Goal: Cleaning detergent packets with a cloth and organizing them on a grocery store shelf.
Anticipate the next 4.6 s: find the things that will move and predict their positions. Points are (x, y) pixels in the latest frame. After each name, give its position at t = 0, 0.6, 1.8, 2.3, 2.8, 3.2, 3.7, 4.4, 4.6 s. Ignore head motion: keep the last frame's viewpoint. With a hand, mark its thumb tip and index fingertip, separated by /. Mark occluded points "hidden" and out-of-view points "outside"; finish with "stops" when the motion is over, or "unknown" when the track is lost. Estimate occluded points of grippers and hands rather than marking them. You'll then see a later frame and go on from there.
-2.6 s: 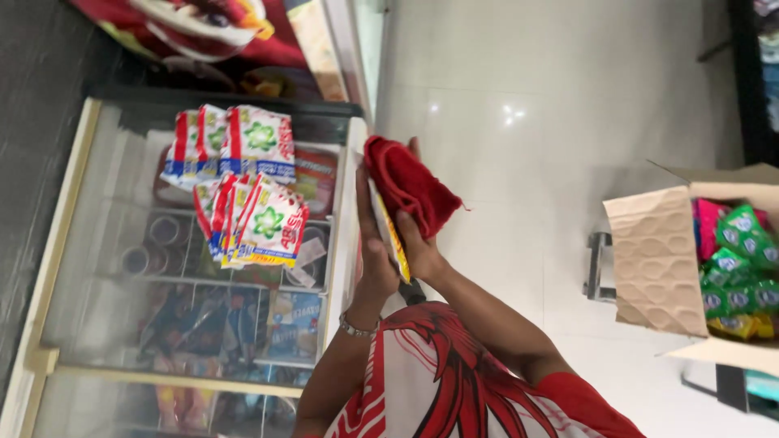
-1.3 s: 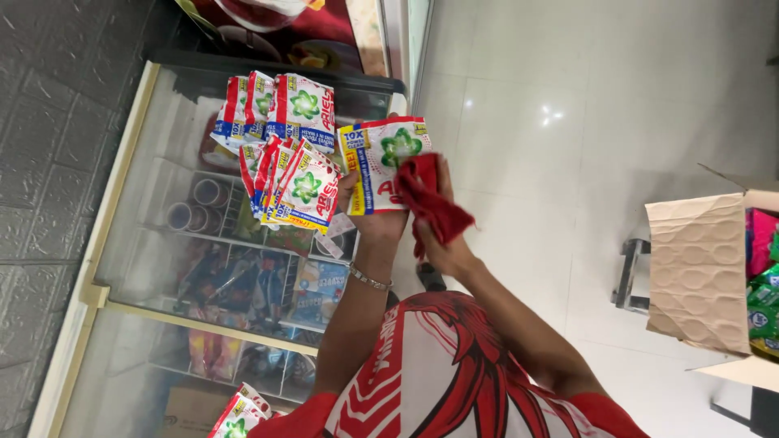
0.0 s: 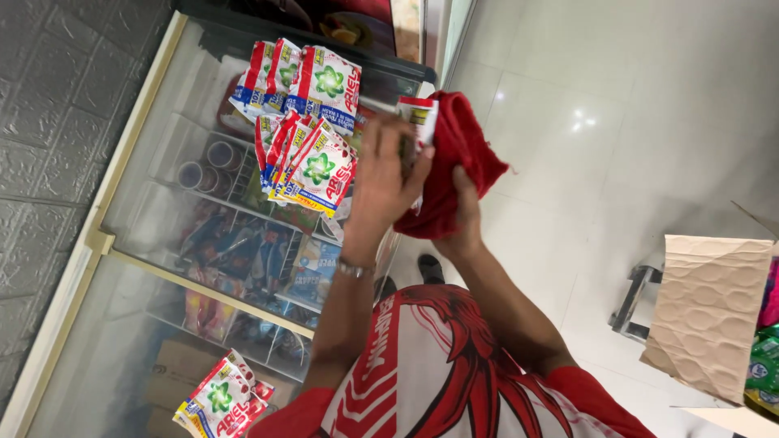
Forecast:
red cloth: (456, 161) (366, 198) (306, 299) outside (144, 434) (178, 400) (260, 345) (389, 227) (389, 205)
Ariel detergent packet: (415, 136) (378, 159) (285, 281) (199, 415) (195, 431) (187, 427) (251, 376) (240, 398) (240, 398)
left hand: (429, 155)/(412, 123) (330, 156)/(365, 121) (194, 335)/(208, 265) outside outside outside (257, 363)/(228, 353) (338, 215)/(319, 212) (334, 193)/(315, 200)
right hand: (461, 171)/(431, 151) (369, 219)/(363, 176) (314, 315)/(306, 274) outside outside/(121, 429) (178, 404)/(168, 385) (257, 348)/(252, 334) (392, 215)/(389, 208) (397, 197)/(392, 192)

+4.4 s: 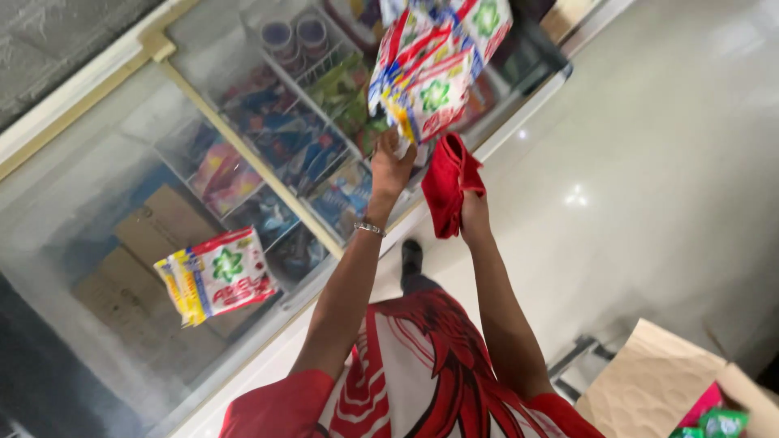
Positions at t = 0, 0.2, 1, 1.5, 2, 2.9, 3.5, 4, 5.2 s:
red cloth: (450, 183) (459, 163) (427, 126) (405, 130) (418, 108) (325, 189) (309, 192) (236, 260) (252, 184)
Ariel detergent packet: (431, 100) (431, 96) (435, 176) (391, 165) (372, 148) (334, 137) (328, 148) (204, 245) (199, 274)
left hand: (414, 145)/(397, 133) (419, 123)/(395, 120) (392, 165)/(419, 139) (377, 160)/(382, 138) (331, 158)/(343, 121) (293, 184)/(317, 150) (275, 195)/(293, 156) (179, 278)/(188, 238) (241, 270)/(208, 237)
right hand: (464, 172)/(458, 166) (474, 159)/(467, 152) (423, 156)/(418, 115) (401, 158)/(390, 120) (417, 129)/(403, 117) (326, 214)/(311, 172) (323, 220)/(285, 189) (247, 286)/(216, 250) (259, 182)/(254, 167)

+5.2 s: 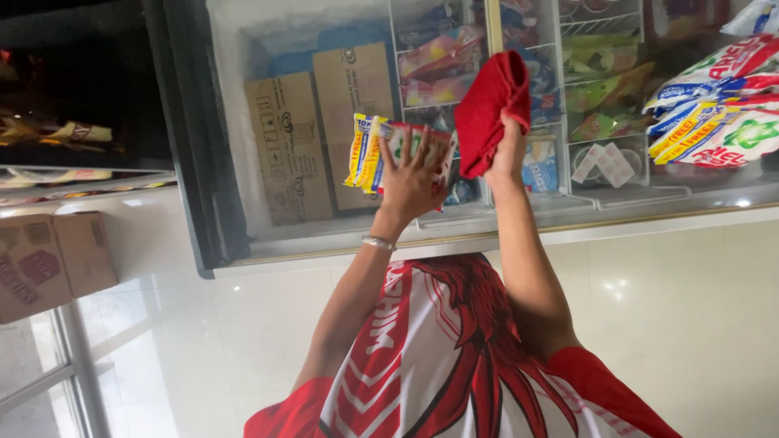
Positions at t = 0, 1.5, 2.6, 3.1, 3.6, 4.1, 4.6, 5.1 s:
red cloth: (492, 109) (741, 191) (705, 170) (639, 208) (697, 192) (681, 181) (697, 148) (561, 141)
Ariel detergent packet: (728, 136) (699, 157) (612, 191) (655, 172) (728, 163) (671, 157) (685, 196) (531, 183)
left hand: (446, 182)/(445, 134) (679, 196)/(673, 186) (609, 199)/(620, 176) (610, 181)/(631, 156) (730, 185)/(727, 118) (620, 172)/(641, 134) (640, 194)/(663, 132) (480, 187)/(507, 128)
right hand: (507, 113)/(503, 94) (761, 194)/(777, 163) (683, 182)/(725, 143) (666, 188)/(639, 169) (700, 197)/(684, 160) (672, 203)/(689, 158) (683, 170)/(703, 128) (557, 166)/(552, 133)

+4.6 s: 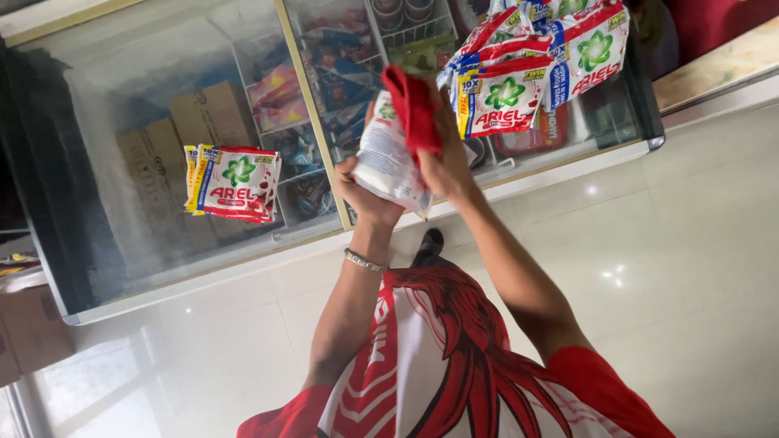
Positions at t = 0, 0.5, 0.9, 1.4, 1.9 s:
red cloth: (415, 112) (303, 128) (214, 148) (302, 132) (392, 151)
Ariel detergent packet: (392, 156) (260, 168) (159, 184) (208, 179) (219, 176)
left hand: (352, 160)/(377, 103) (219, 180)/(239, 124) (127, 190)/(148, 139) (274, 195)/(253, 145) (343, 167)/(340, 130)
right hand: (412, 134)/(415, 94) (301, 150)/(300, 122) (216, 161)/(216, 135) (307, 129)/(315, 119) (405, 149)/(408, 138)

